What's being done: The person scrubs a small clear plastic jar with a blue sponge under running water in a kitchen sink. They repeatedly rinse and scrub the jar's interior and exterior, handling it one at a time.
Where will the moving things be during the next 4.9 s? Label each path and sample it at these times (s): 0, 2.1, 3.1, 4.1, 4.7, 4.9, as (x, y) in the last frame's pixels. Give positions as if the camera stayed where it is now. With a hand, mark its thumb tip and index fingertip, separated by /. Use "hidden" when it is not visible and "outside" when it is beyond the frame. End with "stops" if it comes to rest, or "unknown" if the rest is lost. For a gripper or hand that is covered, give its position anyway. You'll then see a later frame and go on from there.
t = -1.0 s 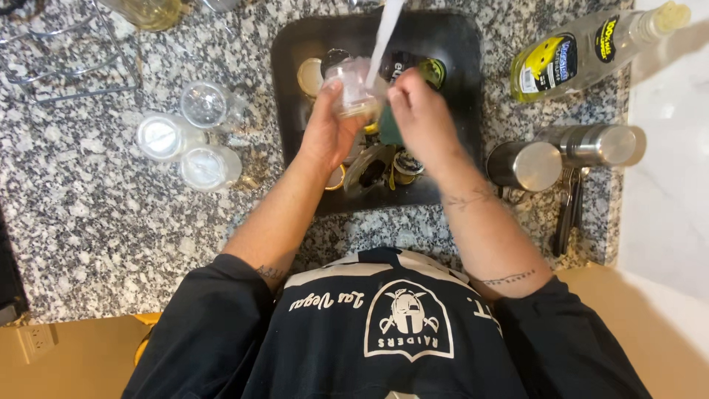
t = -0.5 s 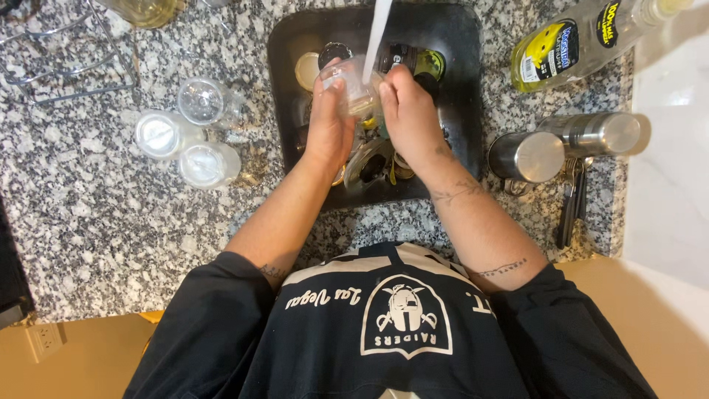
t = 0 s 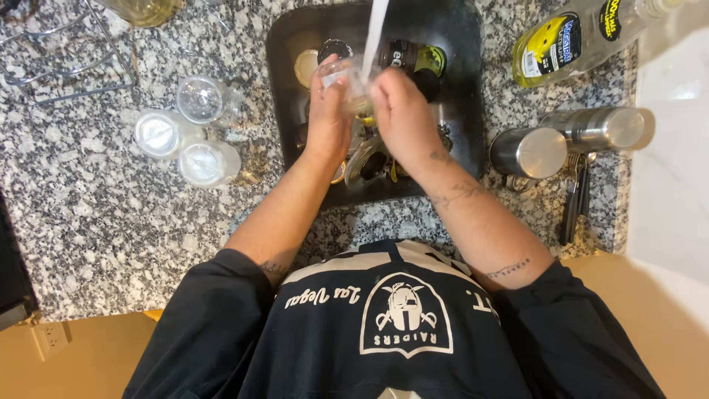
small clear jar: (348, 86) (348, 70) (350, 94) (350, 83) (346, 74) (350, 76)
knife with wooden handle: hidden hidden (403, 118) hidden hidden (416, 93)
left hand: (343, 77)/(336, 56) (345, 83)/(328, 44) (339, 77)/(361, 72) (330, 68)/(351, 57) (315, 60)/(351, 55) (326, 58)/(343, 57)

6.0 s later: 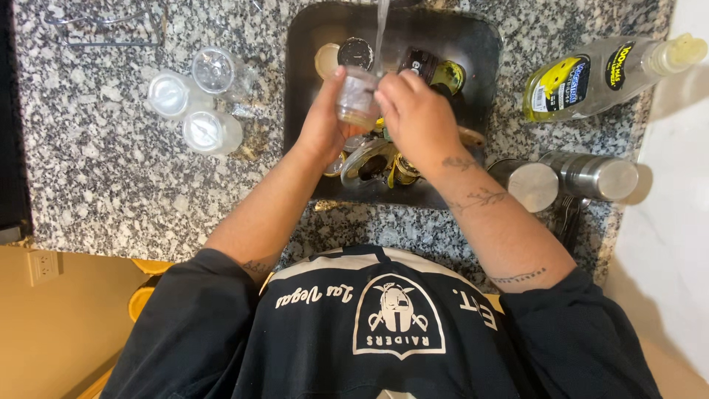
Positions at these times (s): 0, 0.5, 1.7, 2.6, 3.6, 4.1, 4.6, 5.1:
small clear jar: (358, 98) (356, 131) (350, 148) (352, 147) (356, 149) stops
knife with wooden handle: (427, 117) (413, 141) (404, 166) (398, 162) (398, 165) (402, 165) (405, 153) (405, 154)
left hand: (341, 71)/(366, 80) (338, 107)/(356, 116) (338, 127)/(353, 130) (342, 128)/(351, 124) stops
right hand: (378, 92)/(385, 95) (370, 122)/(374, 127) (362, 151)/(365, 148) (356, 152)/(359, 150) (354, 152)/(362, 152) (359, 152)/(367, 153) (370, 138)/(373, 136) (369, 137)/(375, 137)

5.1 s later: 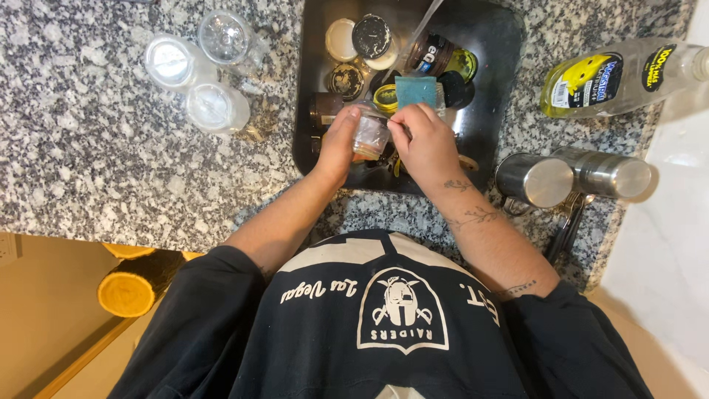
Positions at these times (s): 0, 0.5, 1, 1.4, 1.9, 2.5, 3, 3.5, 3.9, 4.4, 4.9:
knife with wooden handle: (425, 142) (415, 160) (423, 144) (414, 166) (422, 146) (422, 148) (410, 161) (411, 159) (412, 165) (410, 162) (409, 151)
right hand: (389, 122)/(394, 122) (383, 139)/(387, 139) (388, 128)/(394, 130) (382, 146)/(387, 149) (388, 129)/(394, 133) (388, 130)/(394, 133) (382, 143)/(387, 146) (384, 137)/(392, 139) (384, 143)/(391, 146) (382, 140)/(390, 145) (382, 133)/(388, 134)

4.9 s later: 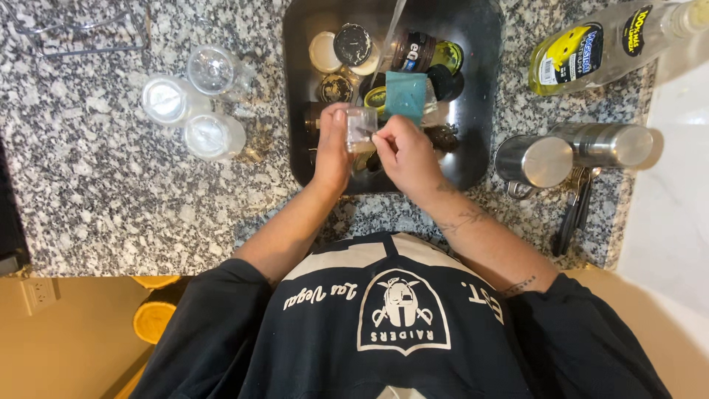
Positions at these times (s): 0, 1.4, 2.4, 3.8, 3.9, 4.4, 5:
small clear jar: (361, 130) (369, 56) (366, 69) (364, 82) (364, 81) (368, 80) (375, 91)
knife with wooden handle: (403, 151) (413, 112) (432, 100) (424, 107) (425, 104) (426, 108) (423, 124)
left hand: (339, 115)/(345, 108) (357, 39)/(355, 22) (356, 46)/(367, 49) (351, 55)/(371, 65) (352, 55)/(374, 67) (357, 54)/(374, 62) (371, 72)/(363, 70)
right hand: (374, 137)/(380, 136) (404, 70)/(398, 85) (385, 81)/(394, 97) (378, 88)/(388, 100) (375, 91)/(386, 104) (389, 83)/(400, 95) (396, 104)/(400, 105)

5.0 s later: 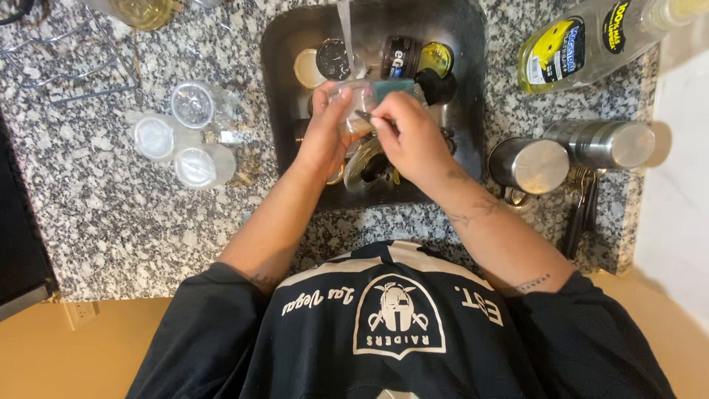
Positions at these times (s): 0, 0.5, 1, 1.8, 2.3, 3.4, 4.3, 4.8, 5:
small clear jar: (356, 107) (354, 127) (356, 123) (359, 122) (357, 122) (361, 133) (362, 130) (360, 139) (357, 141)
knife with wooden handle: (404, 139) (406, 143) (401, 147) (396, 140) (394, 145) (422, 151) (419, 145) (420, 151) (413, 161)
left hand: (347, 90)/(343, 87) (343, 103)/(342, 95) (349, 98)/(350, 94) (356, 95)/(354, 94) (350, 91)/(354, 97) (347, 106)/(372, 107) (347, 103)/(374, 113) (345, 108)/(372, 116) (343, 110)/(368, 117)
right hand: (375, 120)/(379, 122) (376, 132)/(378, 130) (369, 130)/(370, 130) (372, 129)/(373, 133) (371, 129)/(373, 132) (382, 128)/(388, 133) (374, 124)/(383, 131) (377, 133)/(378, 136) (368, 144)/(371, 149)

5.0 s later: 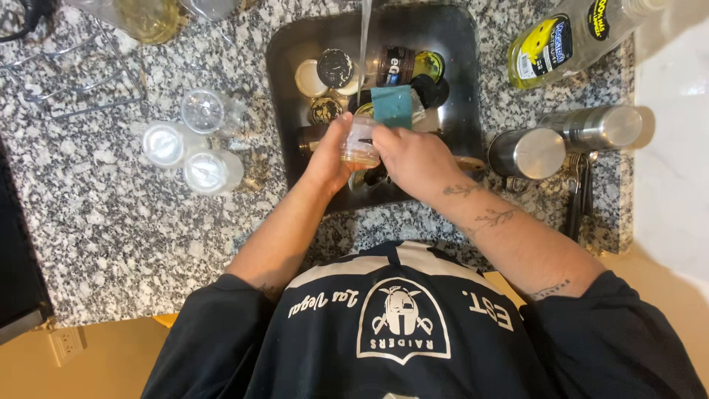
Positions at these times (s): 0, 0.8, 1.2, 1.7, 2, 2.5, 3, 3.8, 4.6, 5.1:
small clear jar: (361, 142) (365, 143) (361, 138) (353, 144) (351, 142) (356, 147) (357, 151) (357, 151) (356, 92) (353, 95)
knife with wooden handle: (421, 153) (426, 145) (410, 147) (406, 137) (399, 160) (399, 150) (395, 154) (398, 149) (402, 115) (394, 102)
left hand: (347, 112)/(369, 119) (358, 120)/(364, 119) (348, 115)/(357, 112) (330, 124)/(369, 116) (328, 126)/(361, 116) (332, 126)/(353, 124) (338, 126)/(362, 134) (335, 123)/(363, 132) (340, 69)/(363, 70) (337, 69)/(356, 74)
right hand: (377, 139)/(379, 145) (383, 135)/(374, 128) (373, 143)/(371, 138) (395, 126)/(391, 112) (399, 159)/(391, 162) (378, 137)/(386, 139) (370, 148)/(380, 144) (373, 141)/(384, 138) (379, 109)/(386, 112) (371, 95)/(381, 102)

